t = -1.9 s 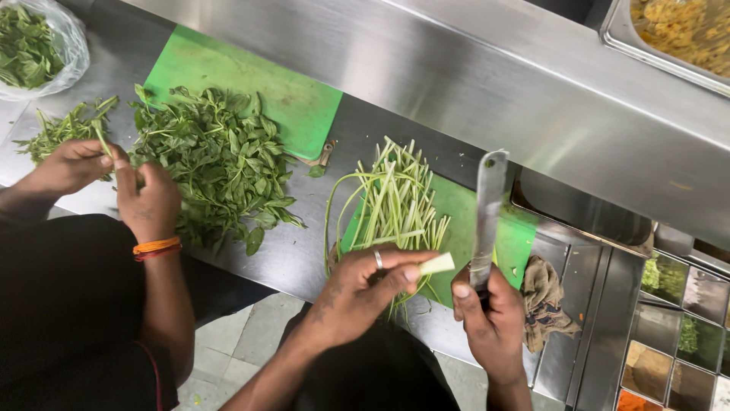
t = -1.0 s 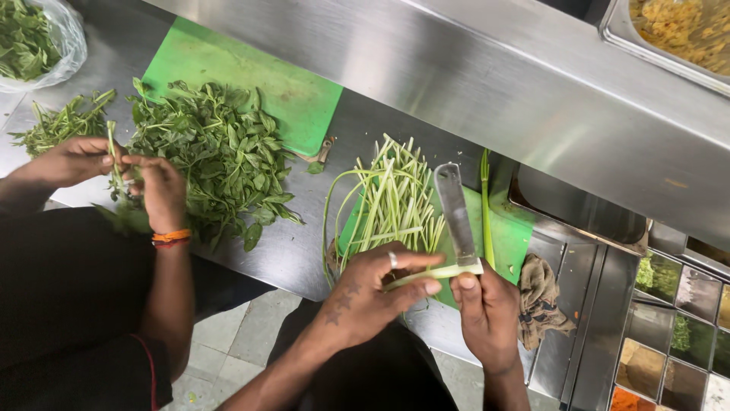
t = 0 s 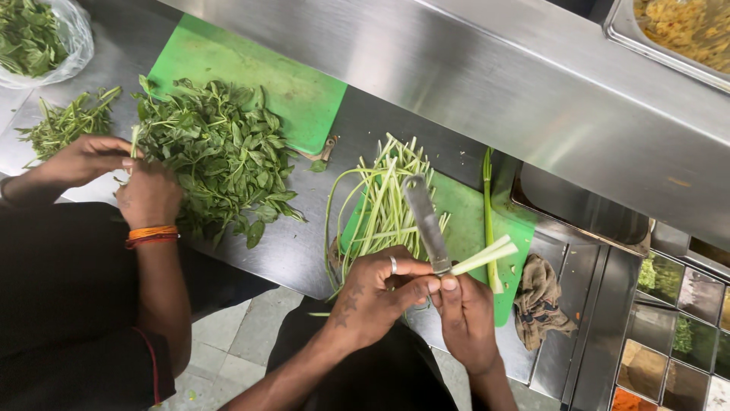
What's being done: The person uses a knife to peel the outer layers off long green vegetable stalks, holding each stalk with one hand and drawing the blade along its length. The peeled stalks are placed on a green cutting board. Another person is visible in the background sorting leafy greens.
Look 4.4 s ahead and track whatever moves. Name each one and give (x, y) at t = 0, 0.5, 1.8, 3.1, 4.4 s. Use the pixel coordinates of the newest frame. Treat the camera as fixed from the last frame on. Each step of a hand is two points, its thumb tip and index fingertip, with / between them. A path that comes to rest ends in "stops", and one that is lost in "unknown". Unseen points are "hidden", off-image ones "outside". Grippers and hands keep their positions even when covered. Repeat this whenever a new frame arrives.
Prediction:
steel knife with black handle: (431, 237) (438, 237) (434, 235) (390, 287) (507, 251)
pale green stalk piece: (462, 267) (455, 268) (437, 276) (401, 203) (442, 290)
left hand: (437, 285)/(440, 275) (428, 292)/(430, 267) (415, 275)/(431, 274) (408, 195)/(410, 193) (448, 296)/(457, 280)
right hand: (450, 276)/(438, 292) (451, 272)/(434, 292) (451, 270)/(434, 299) (416, 320)/(420, 349) (459, 292)/(479, 284)

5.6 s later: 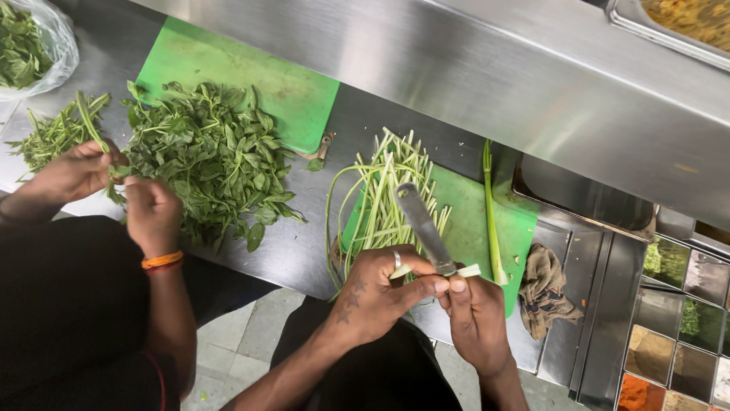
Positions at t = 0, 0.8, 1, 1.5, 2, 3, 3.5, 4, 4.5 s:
steel knife with black handle: (430, 239) (481, 231) (495, 268) (492, 273) (483, 279) (470, 244) (437, 243) (421, 241) (411, 249)
pale green stalk piece: (439, 274) (434, 260) (455, 298) (455, 308) (454, 303) (446, 290) (437, 286) (443, 280) (450, 282)
left hand: (439, 286)/(442, 281) (424, 270)/(438, 248) (441, 305)/(465, 281) (444, 324)/(470, 289) (440, 316)/(462, 292) (444, 302)/(451, 284) (437, 301)/(438, 285) (426, 295)/(431, 284) (428, 300)/(430, 293)
right hand: (456, 276)/(444, 298) (471, 279)/(465, 290) (459, 307)/(472, 287) (460, 314)/(469, 291) (458, 305)/(468, 286) (464, 291)/(455, 291) (461, 286)/(450, 301) (448, 283)/(435, 298) (445, 288)/(435, 310)

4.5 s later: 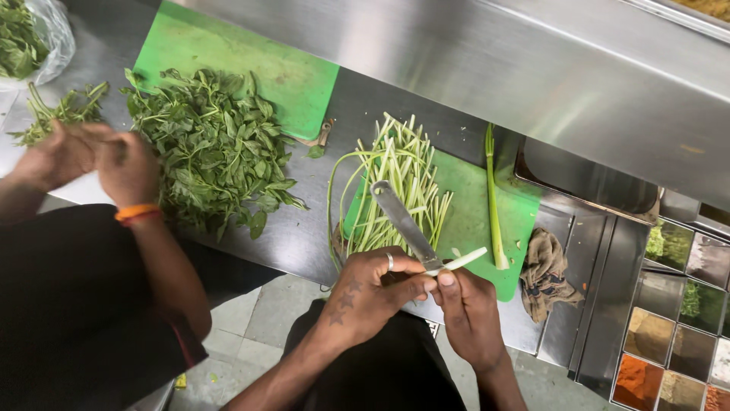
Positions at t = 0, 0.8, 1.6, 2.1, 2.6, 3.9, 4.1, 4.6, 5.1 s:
steel knife with black handle: (412, 234) (495, 235) (547, 247) (487, 225) (486, 239) (560, 249) (567, 259) (549, 255) (568, 247)
long green stalk with white base: (493, 199) (493, 199) (444, 251) (458, 282) (453, 295) (383, 234) (372, 245) (408, 276) (420, 323)
left hand: (428, 284)/(431, 277) (412, 229)/(389, 201) (453, 246)/(464, 239) (437, 305)/(454, 293) (438, 317)/(452, 305) (382, 221)/(395, 215) (360, 223)/(368, 214) (386, 267)/(397, 259) (501, 347)/(508, 312)
right hand: (446, 273)/(436, 293) (485, 263)/(505, 263) (552, 279)/(528, 292) (495, 270)/(486, 280) (485, 273)/(493, 279) (579, 284)/(568, 292) (551, 286)/(561, 299) (501, 289)/(499, 283) (543, 303)/(525, 302)

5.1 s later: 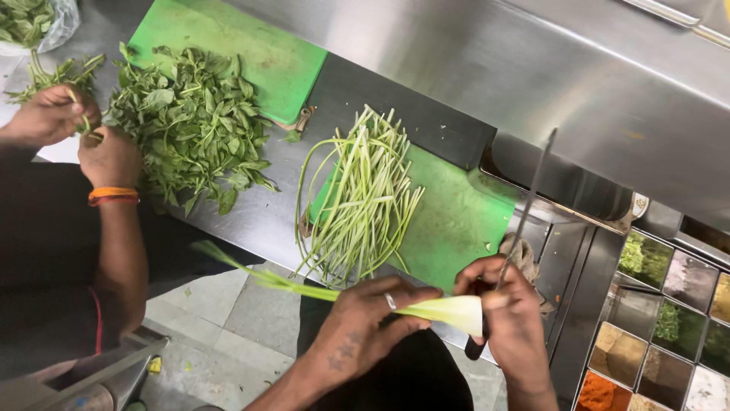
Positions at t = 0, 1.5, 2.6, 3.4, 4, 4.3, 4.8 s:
steel knife with black handle: (516, 237) (400, 265) (379, 249) (393, 250) (382, 256) (391, 265) outside
long green stalk with white base: (354, 299) (379, 311) (417, 281) (420, 286) (411, 288) (410, 309) (429, 259)
left hand: (429, 329)/(439, 293) (412, 323)/(419, 291) (399, 297)/(403, 288) (409, 298)/(411, 293) (403, 300)/(405, 298) (389, 237)/(418, 275) (437, 183)/(443, 188)
right hand: (484, 292)/(470, 292) (423, 307)/(428, 298) (415, 287)/(412, 302) (420, 289)/(417, 313) (410, 297)/(405, 315) (427, 302)/(429, 336) outside/(399, 401)

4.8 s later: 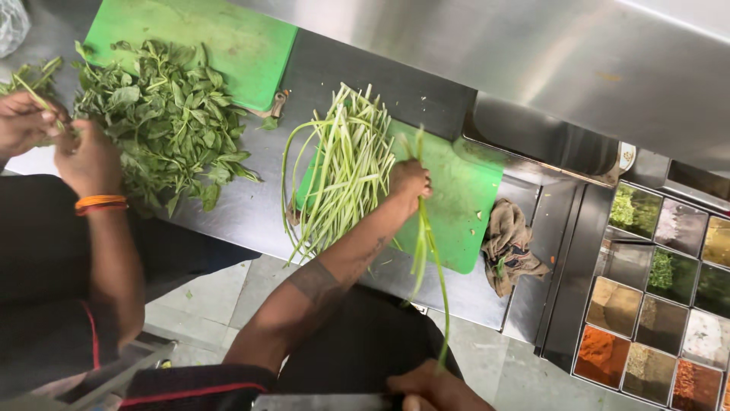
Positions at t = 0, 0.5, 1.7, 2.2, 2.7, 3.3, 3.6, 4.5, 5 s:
steel knife with black handle: (342, 403) (476, 236) (447, 217) (427, 207) (409, 213) (410, 210) (439, 197) (386, 236) (379, 271)
long green stalk with white base: (421, 234) (406, 213) (409, 274) (416, 262) (421, 257) (430, 251) (430, 249) (407, 281) (402, 268)
thin split green stalk strip: (431, 234) (390, 180) stops
left hand: (422, 156)/(429, 161) (396, 221)/(406, 213) (405, 284)/(416, 261) (401, 286)/(410, 255) (403, 273)/(418, 253) (403, 267)/(417, 252) (397, 267)/(410, 248) (427, 185)/(452, 187) (397, 171)/(416, 164)
right hand: (415, 392)/(402, 374) (467, 292)/(455, 304) (446, 268)/(441, 274) (432, 262)/(428, 271) (421, 262)/(415, 263) (423, 259)/(417, 271) (434, 252)/(428, 268) (411, 278)/(415, 309) (402, 296)/(405, 325)

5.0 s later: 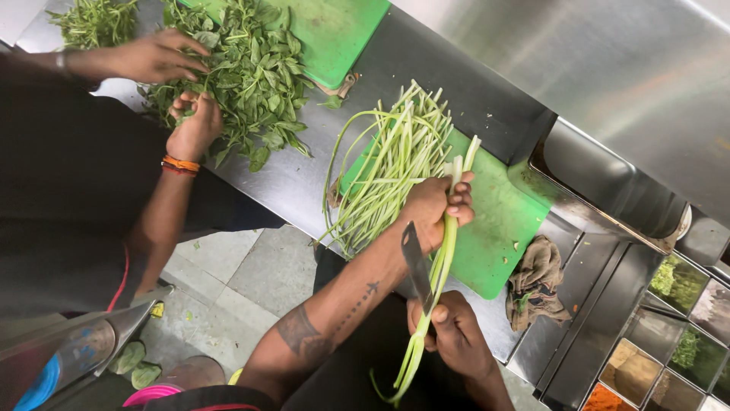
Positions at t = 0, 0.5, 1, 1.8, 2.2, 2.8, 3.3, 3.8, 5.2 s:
steel knife with black handle: (420, 277) (457, 282) (502, 289) (505, 259) (482, 237) (503, 229) (500, 217) (477, 227) (464, 207)
long green stalk with white base: (437, 280) (430, 245) (396, 196) (445, 279) (451, 274) (451, 279) (465, 269) (474, 272) (464, 254)
left hand: (449, 181)/(470, 180) (424, 146)/(444, 145) (433, 168)/(442, 162) (463, 288)/(479, 278) (463, 288)/(475, 275) (465, 290)/(480, 261) (458, 279)/(465, 260) (468, 283)/(477, 266) (450, 265)/(458, 245)
right hand: (441, 309)/(430, 337) (401, 384)/(405, 388) (515, 358)/(492, 365) (481, 288)/(496, 256) (484, 282)/(475, 263) (481, 281)/(486, 267) (494, 267)/(483, 287) (484, 274)/(472, 291) (474, 255)/(461, 280)

